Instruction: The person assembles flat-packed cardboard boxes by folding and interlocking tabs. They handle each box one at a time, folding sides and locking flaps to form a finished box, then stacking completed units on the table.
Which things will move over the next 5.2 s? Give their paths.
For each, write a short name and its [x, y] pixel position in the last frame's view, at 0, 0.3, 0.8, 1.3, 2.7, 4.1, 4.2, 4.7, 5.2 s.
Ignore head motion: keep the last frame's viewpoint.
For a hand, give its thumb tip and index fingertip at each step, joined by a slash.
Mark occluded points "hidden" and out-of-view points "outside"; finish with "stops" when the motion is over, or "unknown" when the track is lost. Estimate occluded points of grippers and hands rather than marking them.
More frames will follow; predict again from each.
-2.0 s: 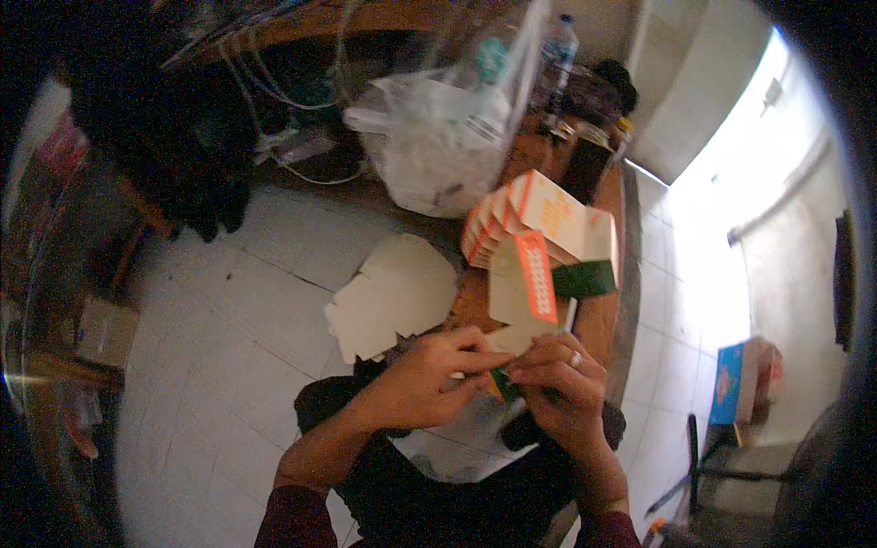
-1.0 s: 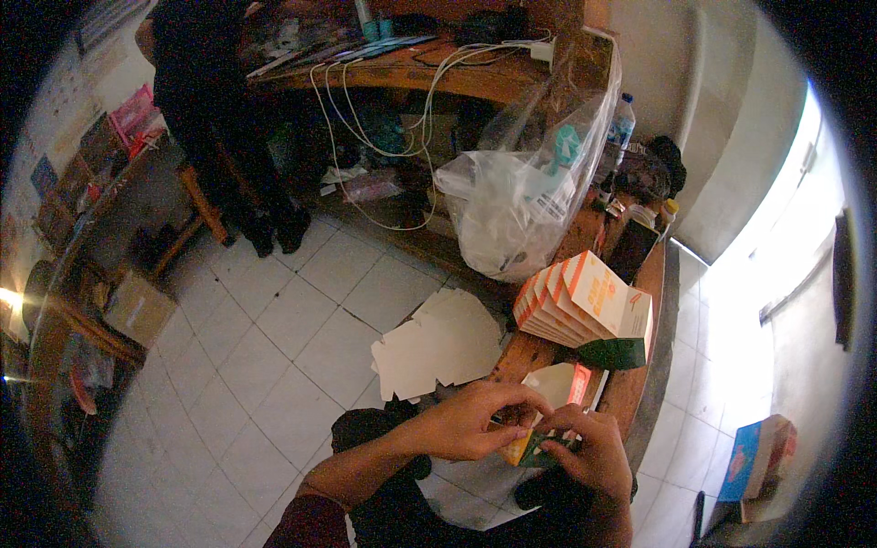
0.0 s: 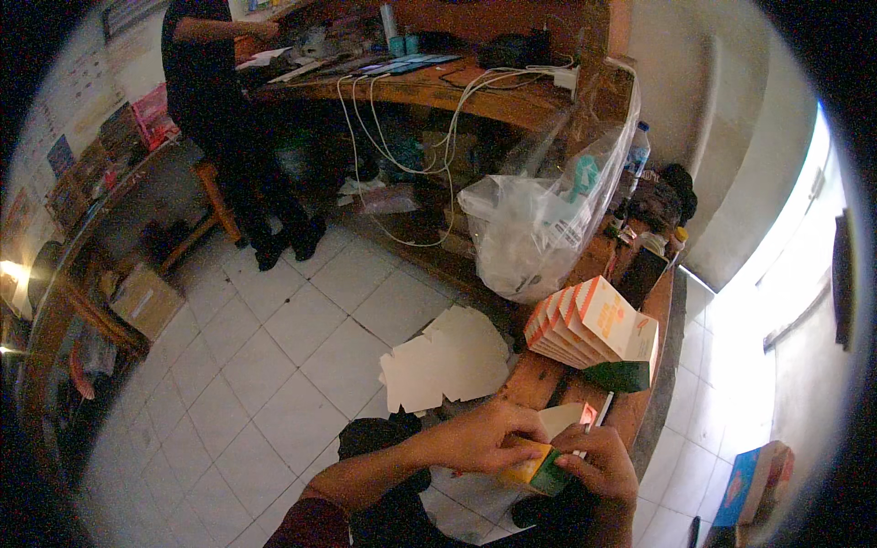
printed cardboard food box: [552, 441] [547, 447] [537, 462] [499, 444] [535, 470] [536, 415] [536, 415] [524, 423] [518, 368]
left hand: [536, 458]/[538, 446] [538, 465]/[538, 454] [511, 474]/[515, 461] [542, 444]/[535, 421] [528, 415]/[536, 404] [535, 426]/[541, 411] [534, 427]/[541, 412] [534, 431]/[541, 417] [524, 427]/[532, 414]
right hand: [552, 463]/[555, 458] [548, 469]/[554, 466] [609, 410]/[600, 422] [538, 448]/[553, 427] [576, 432]/[580, 430] [554, 429]/[561, 434] [554, 429]/[561, 434] [553, 428]/[561, 430] [565, 424]/[574, 390]

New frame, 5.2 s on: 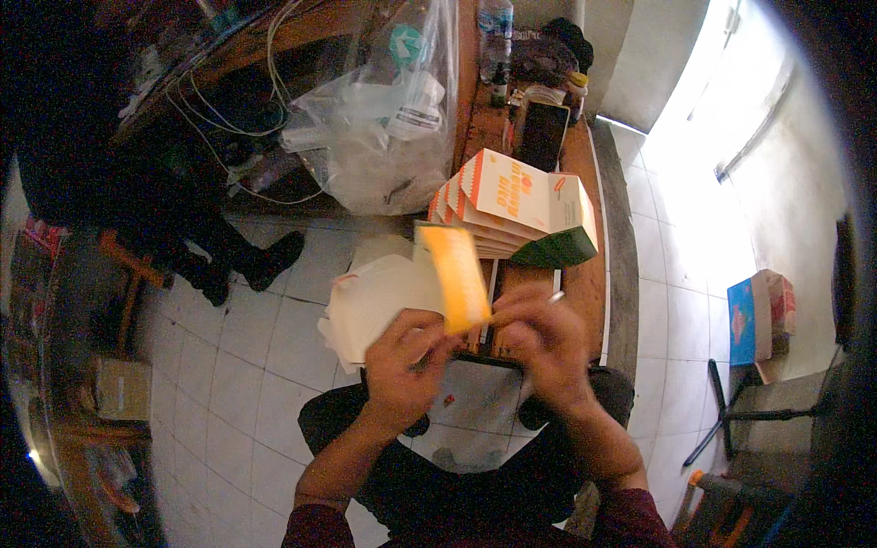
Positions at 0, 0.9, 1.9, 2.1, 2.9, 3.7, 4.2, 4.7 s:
printed cardboard food box: [418, 292] [462, 424] [425, 449] [410, 450] [444, 339] [605, 271] [560, 211] [508, 232]
left hand: [457, 354]/[457, 337] [417, 329]/[445, 309] [458, 333]/[461, 343] [443, 322]/[448, 336] [432, 307]/[443, 315] [440, 226]/[460, 194] [464, 208]/[457, 185] [457, 224]/[445, 201]
right hand: [501, 337]/[495, 294] [512, 322]/[504, 331] [504, 330]/[517, 345] [499, 348]/[515, 358] [523, 308]/[508, 303] [570, 283]/[589, 200] [534, 255]/[527, 188] [499, 232]/[515, 188]

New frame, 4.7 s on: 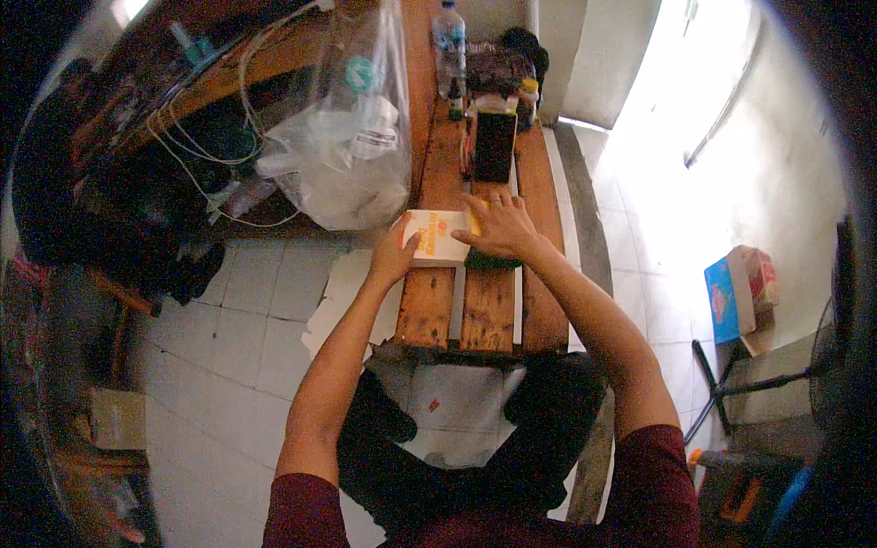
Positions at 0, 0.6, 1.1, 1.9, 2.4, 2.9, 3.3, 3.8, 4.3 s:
printed cardboard food box: [449, 234] [454, 217] stops
printed cardboard food box: hidden [361, 300] [361, 300] [365, 301] [324, 293] [313, 269] [464, 288] [446, 368] [375, 385]
left hand: [418, 235]/[407, 214] [363, 363]/[342, 321] [378, 363]/[364, 325] [374, 353]/[358, 347] [285, 318]/[280, 319] [264, 342]/[252, 337] [369, 349]/[363, 329] [403, 328]/[399, 321] [323, 331]/[325, 341]
right hand: [456, 237]/[469, 196] [538, 224]/[538, 190] [548, 242]/[533, 221] [539, 259]/[519, 256] [525, 266]/[522, 259] [406, 308]/[383, 264] [529, 210]/[556, 156] [441, 311]/[435, 283] [376, 369]/[360, 330]

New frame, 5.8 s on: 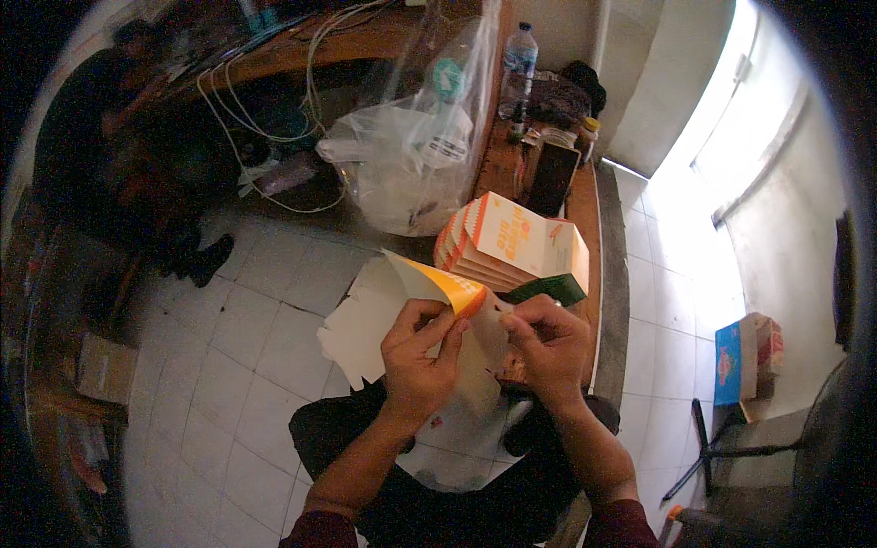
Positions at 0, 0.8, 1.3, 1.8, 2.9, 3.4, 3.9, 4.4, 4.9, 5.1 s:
printed cardboard food box: [459, 336] [467, 333] [461, 300] [492, 375] [482, 363] [489, 347] [487, 346] [480, 343] [413, 363] [338, 331]
left hand: [465, 324]/[463, 310] [468, 337]/[466, 317] [457, 331]/[453, 310] [399, 417]/[390, 382] [466, 361]/[478, 336] [462, 373]/[479, 345] [459, 376]/[476, 348] [469, 399]/[482, 367] [362, 418]/[355, 394] [317, 434]/[303, 425]
right hand: [503, 319]/[509, 321] [479, 339]/[490, 336] [456, 367]/[449, 339] [512, 361]/[522, 309] [498, 362]/[496, 372] [497, 362]/[494, 370] [496, 374]/[492, 371] [495, 387]/[495, 378] [484, 395]/[503, 373] [470, 402]/[470, 367]

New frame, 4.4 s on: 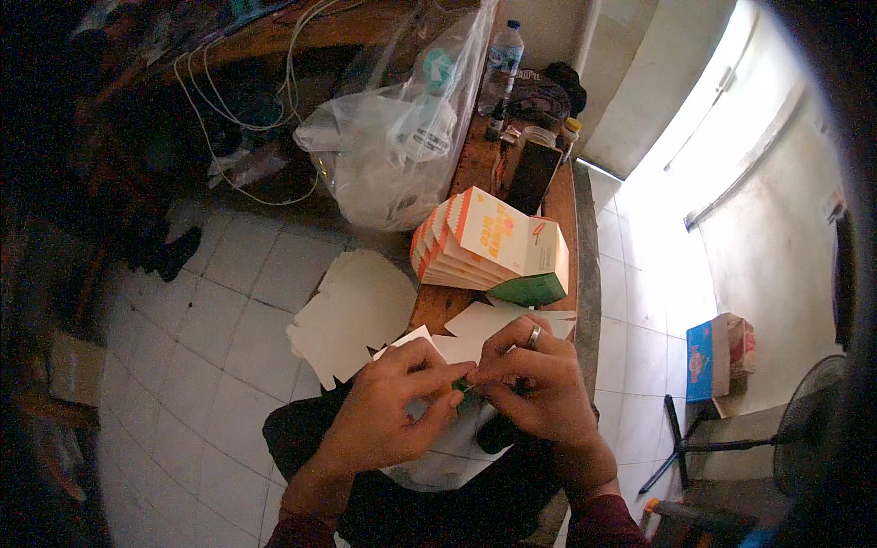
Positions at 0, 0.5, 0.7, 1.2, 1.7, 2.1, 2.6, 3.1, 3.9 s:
printed cardboard food box: [466, 342] [399, 365] [319, 333] [389, 330] [352, 321] [360, 326] [366, 345] [365, 330] [425, 256]
left hand: [456, 400]/[468, 367] [348, 425]/[339, 400] [302, 446]/[285, 436] [461, 390]/[438, 335] [404, 334]/[390, 321] [406, 346]/[400, 330] [421, 358]/[409, 337] [435, 354]/[420, 338] [384, 339]/[383, 297]
right hand: [482, 387]/[482, 378] [474, 396]/[493, 373] [458, 404]/[456, 367] [473, 355]/[461, 321] [472, 352]/[464, 322] [492, 335]/[490, 317] [470, 343]/[478, 341] [462, 343]/[471, 344] [513, 304]/[520, 259]

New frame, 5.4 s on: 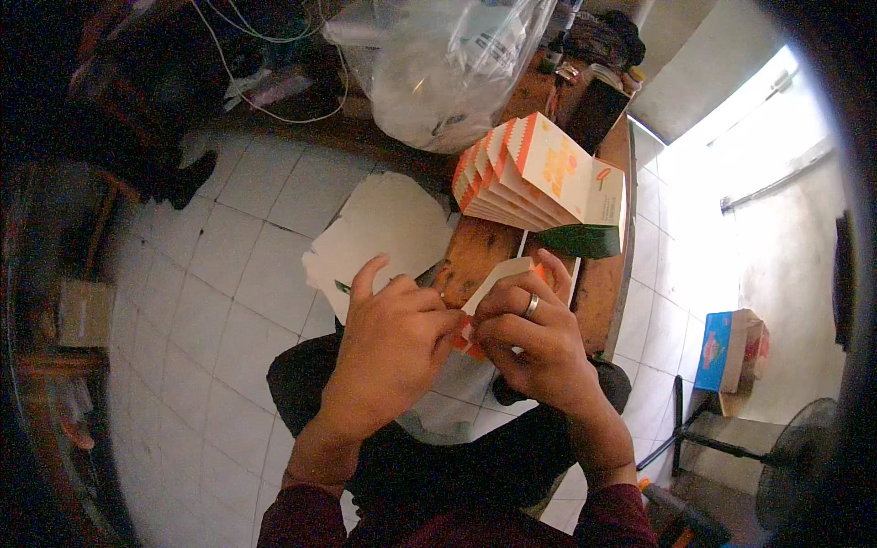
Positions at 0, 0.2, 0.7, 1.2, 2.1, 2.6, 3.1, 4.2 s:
printed cardboard food box: [466, 322] [464, 319] [471, 326] [443, 302] [487, 338] [494, 314] [482, 278] [476, 310]
left hand: [453, 334]/[454, 325] [452, 335]/[458, 322] [470, 344]/[475, 293] [417, 281]/[324, 192] [453, 288]/[445, 237] [444, 259]/[441, 279] [412, 244]/[385, 234] [473, 291]/[475, 271]
right hand: [481, 348]/[485, 340] [477, 347]/[481, 339] [482, 337]/[480, 285] [498, 363]/[532, 347] [503, 386]/[497, 284] [533, 281]/[547, 258] [541, 281]/[550, 277] [510, 315]/[524, 312]

